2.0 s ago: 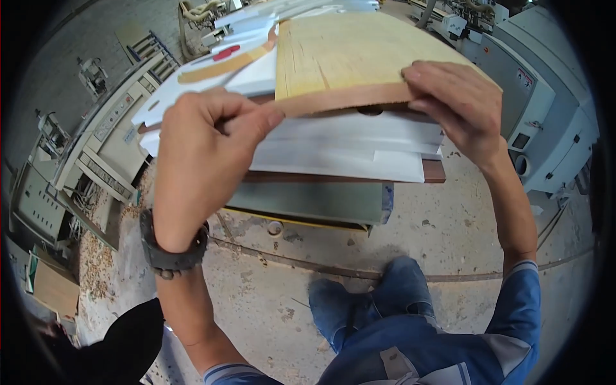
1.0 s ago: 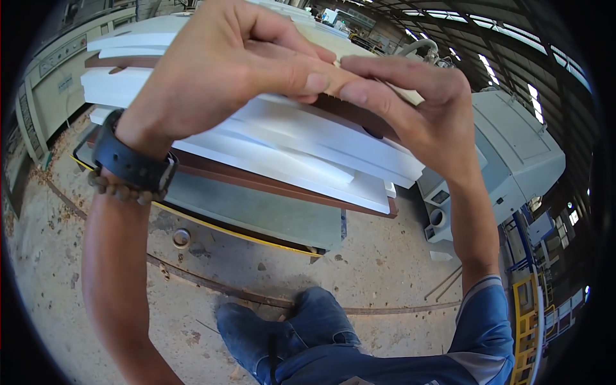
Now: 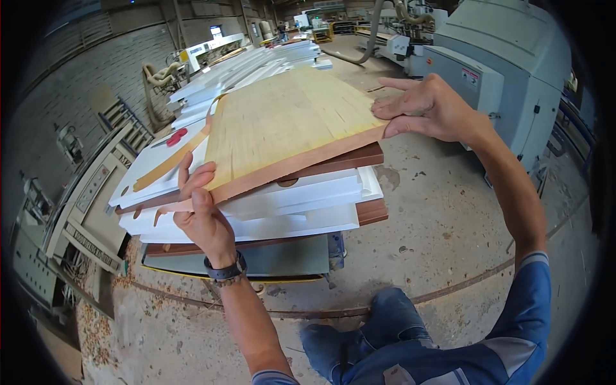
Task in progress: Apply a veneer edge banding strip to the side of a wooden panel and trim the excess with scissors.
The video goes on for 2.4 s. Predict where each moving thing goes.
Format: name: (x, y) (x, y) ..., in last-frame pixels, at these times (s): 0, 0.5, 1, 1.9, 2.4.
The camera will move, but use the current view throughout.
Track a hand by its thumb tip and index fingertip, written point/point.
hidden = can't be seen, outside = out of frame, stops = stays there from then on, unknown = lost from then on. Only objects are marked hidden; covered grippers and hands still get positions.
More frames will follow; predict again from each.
light plywood panel: (284, 123) (280, 114) (274, 119) (312, 102) (307, 80)
short veneer edge strip: (284, 167) (230, 188) (276, 193) hidden hidden
long veneer edge strip: (181, 155) (181, 155) (181, 155) (223, 169) (220, 156)
left hand: (200, 187)/(212, 173) (217, 203)/(204, 179) (257, 219)/(246, 215) (233, 109)/(224, 123) (227, 110)/(221, 119)
right hand: (390, 136)/(385, 115) (247, 188)/(258, 168) (304, 175)/(287, 161) (390, 161)/(379, 147) (408, 138)/(402, 131)

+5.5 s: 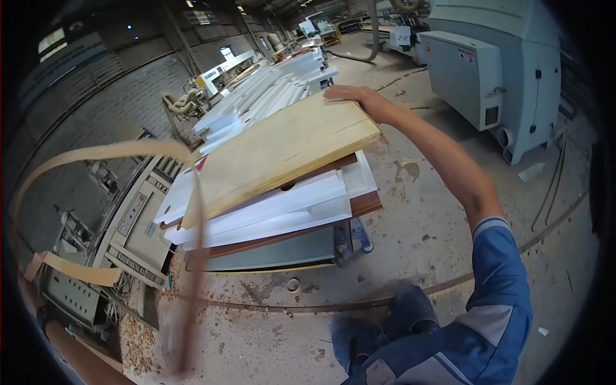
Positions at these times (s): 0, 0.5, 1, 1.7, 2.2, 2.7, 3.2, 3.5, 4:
light plywood panel: (279, 146) (302, 141) stops
short veneer edge strip: hidden (395, 147) (395, 147) (391, 170) (393, 139) stops
long veneer edge strip: hidden hidden (79, 75) (164, 55) (82, 262) (170, 131) (83, 187) (94, 145) (189, 280)
right hand: (351, 108)/(331, 91) (381, 149)/(381, 147) (388, 138)/(385, 140) (389, 148)/(396, 159) (377, 166)/(377, 176) (381, 148)/(375, 156) (395, 169)/(394, 185) (377, 171)/(371, 171) (376, 147)/(370, 157)

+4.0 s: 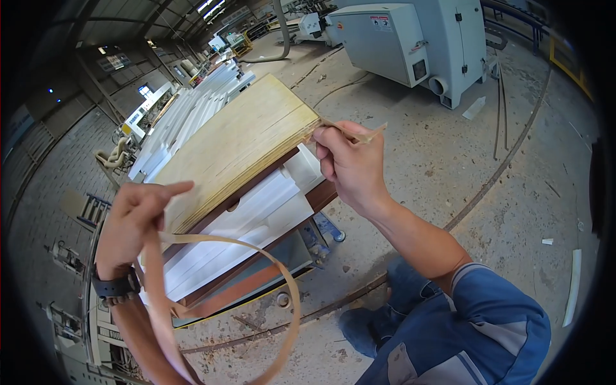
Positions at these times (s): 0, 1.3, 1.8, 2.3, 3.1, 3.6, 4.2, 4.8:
long veneer edge strip: (171, 346) (236, 329) (233, 324) (223, 321) (230, 317) (232, 318) (236, 322) (234, 322)
left hand: (163, 189)/(164, 220) (206, 192)/(197, 209) (209, 198)/(204, 212) (211, 196)/(203, 214) (213, 201)/(204, 221) (214, 199)/(204, 216) (216, 199)/(209, 217) (215, 204)/(207, 217)
right hand: (315, 128)/(312, 142) (311, 119)/(313, 123) (308, 120)/(308, 119) (306, 113)/(304, 113) (305, 110)/(302, 120) (310, 108)/(315, 119) (306, 108)/(299, 115) (310, 115)/(308, 119)

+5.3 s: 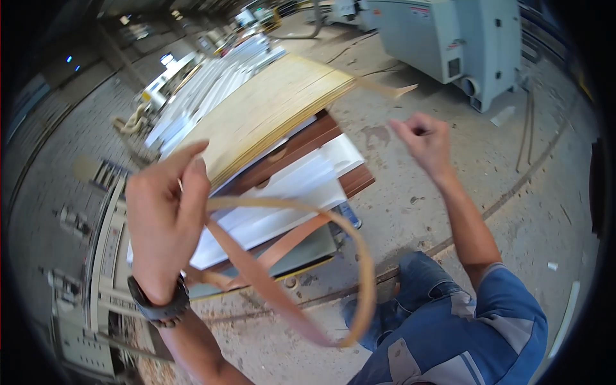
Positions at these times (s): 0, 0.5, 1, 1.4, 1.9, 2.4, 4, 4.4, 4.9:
long veneer edge strip: (294, 313) (296, 373) (294, 350) outside outside (243, 375) outside outside outside
red-handled scissors: (160, 182) (160, 182) (160, 182) (160, 182) (160, 182) (164, 179) (388, 308) (381, 310) (381, 305)
left hand: (199, 163)/(206, 166) (172, 321)/(167, 315) (197, 239)/(178, 221) (214, 263)/(240, 254) (246, 338)/(267, 336) (213, 341)/(225, 333) (328, 318)/(338, 308) (334, 321)/(342, 318) (334, 316)/(340, 320)
right hand: (401, 125)/(405, 127) (350, 200)/(339, 182) (291, 241)/(283, 233) (346, 303)/(335, 295) (194, 242)/(180, 233) (170, 180)/(172, 172) (396, 335)/(386, 315) (389, 336)/(382, 319) (390, 331)/(380, 314)

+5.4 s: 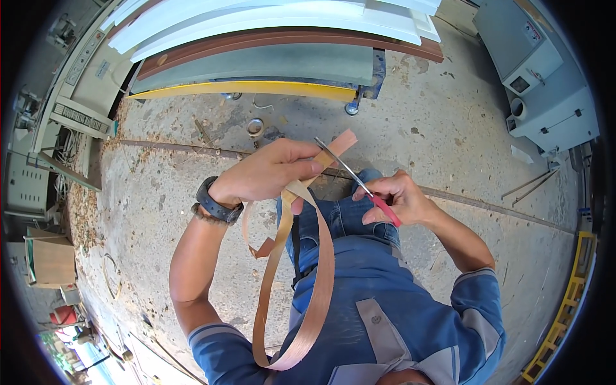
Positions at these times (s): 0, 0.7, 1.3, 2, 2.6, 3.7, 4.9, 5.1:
long veneer edge strip: (292, 358) (292, 360) (292, 361) (274, 320) (275, 292) (324, 257) outside outside
red-handled scissors: (368, 192) (374, 193) (379, 193) (405, 224) hidden (404, 237) stops
left hand: (319, 167)/(326, 176) (330, 164)/(337, 173) (332, 164)/(334, 176) (319, 148)/(326, 171) (292, 131)/(320, 139) (402, 100)/(401, 90) (295, 8)/outside outside
right hand: (362, 224)/(358, 199) (364, 228)/(361, 205) (365, 225)/(362, 199) (392, 235)/(401, 234) (379, 239)/(377, 235) outside outside outside

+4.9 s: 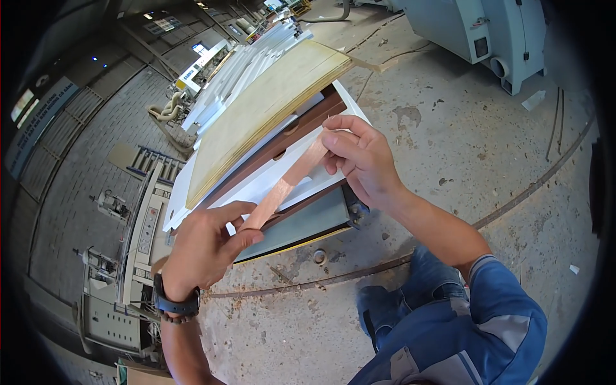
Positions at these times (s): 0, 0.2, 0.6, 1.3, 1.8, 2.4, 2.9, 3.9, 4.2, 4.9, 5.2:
long veneer edge strip: (287, 183) (281, 170) (287, 126) (294, 109) (294, 108) (296, 107) (296, 103) (290, 107) stops
left hand: (263, 236)/(253, 219) (248, 218)/(245, 201) (270, 148)/(261, 148) (270, 136)/(277, 115) (269, 138)/(275, 115) (262, 142)/(275, 115) (271, 132)/(280, 109) (270, 125)/(272, 110) (269, 124)/(269, 113) (269, 123)/(269, 114) (275, 119)/(265, 126)
right hand: (330, 134)/(325, 126) (338, 127)/(330, 116) (356, 78)/(372, 72) (355, 69)/(378, 68) (355, 67)/(381, 70) (354, 67)/(390, 59) (351, 64)/(376, 50) (355, 63)/(379, 49) (345, 67)/(370, 50) (346, 58)/(348, 47) (377, 78)/(391, 36)

